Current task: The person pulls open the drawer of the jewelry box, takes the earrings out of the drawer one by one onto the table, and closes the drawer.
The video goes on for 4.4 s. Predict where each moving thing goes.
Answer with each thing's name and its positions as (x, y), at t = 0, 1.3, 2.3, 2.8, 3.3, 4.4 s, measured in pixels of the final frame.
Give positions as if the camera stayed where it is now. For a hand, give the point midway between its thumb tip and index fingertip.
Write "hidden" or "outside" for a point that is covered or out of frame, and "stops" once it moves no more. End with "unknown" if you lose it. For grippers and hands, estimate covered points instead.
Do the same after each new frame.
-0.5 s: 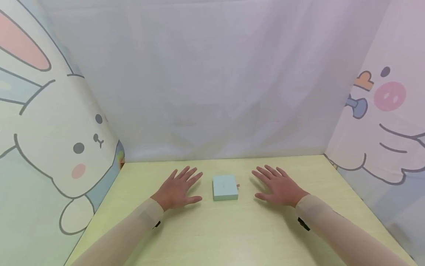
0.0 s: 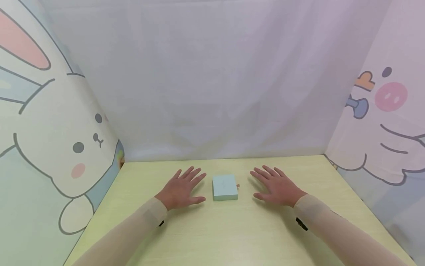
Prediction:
left hand: (204, 188) (214, 190) (218, 192) stops
right hand: (254, 185) (249, 187) (247, 188) (245, 187) (243, 187) (242, 189)

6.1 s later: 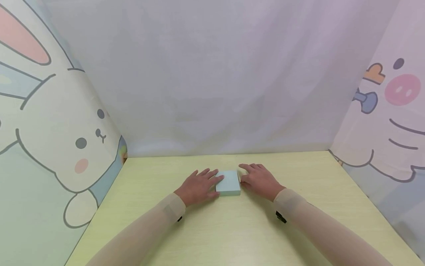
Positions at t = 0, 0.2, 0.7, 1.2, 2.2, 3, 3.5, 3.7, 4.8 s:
right hand: (244, 186) (244, 185) (245, 186) (246, 185) (249, 186) (250, 186) (252, 186) stops

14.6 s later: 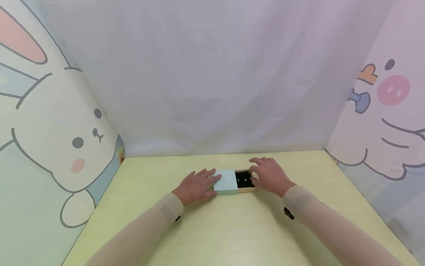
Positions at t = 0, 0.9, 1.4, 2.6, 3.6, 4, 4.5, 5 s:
right hand: (253, 179) (246, 181) stops

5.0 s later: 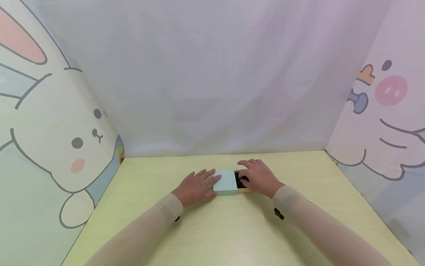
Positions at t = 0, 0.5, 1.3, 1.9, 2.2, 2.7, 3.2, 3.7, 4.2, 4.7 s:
small silver earring: (239, 180) (239, 180) (239, 180) (236, 183) (234, 185) (233, 189) (232, 194) (232, 199) (231, 205) (231, 208)
right hand: (243, 182) (243, 182) (242, 184) (239, 187) (238, 190) (236, 194) (236, 199) (235, 204) (233, 209) (234, 211)

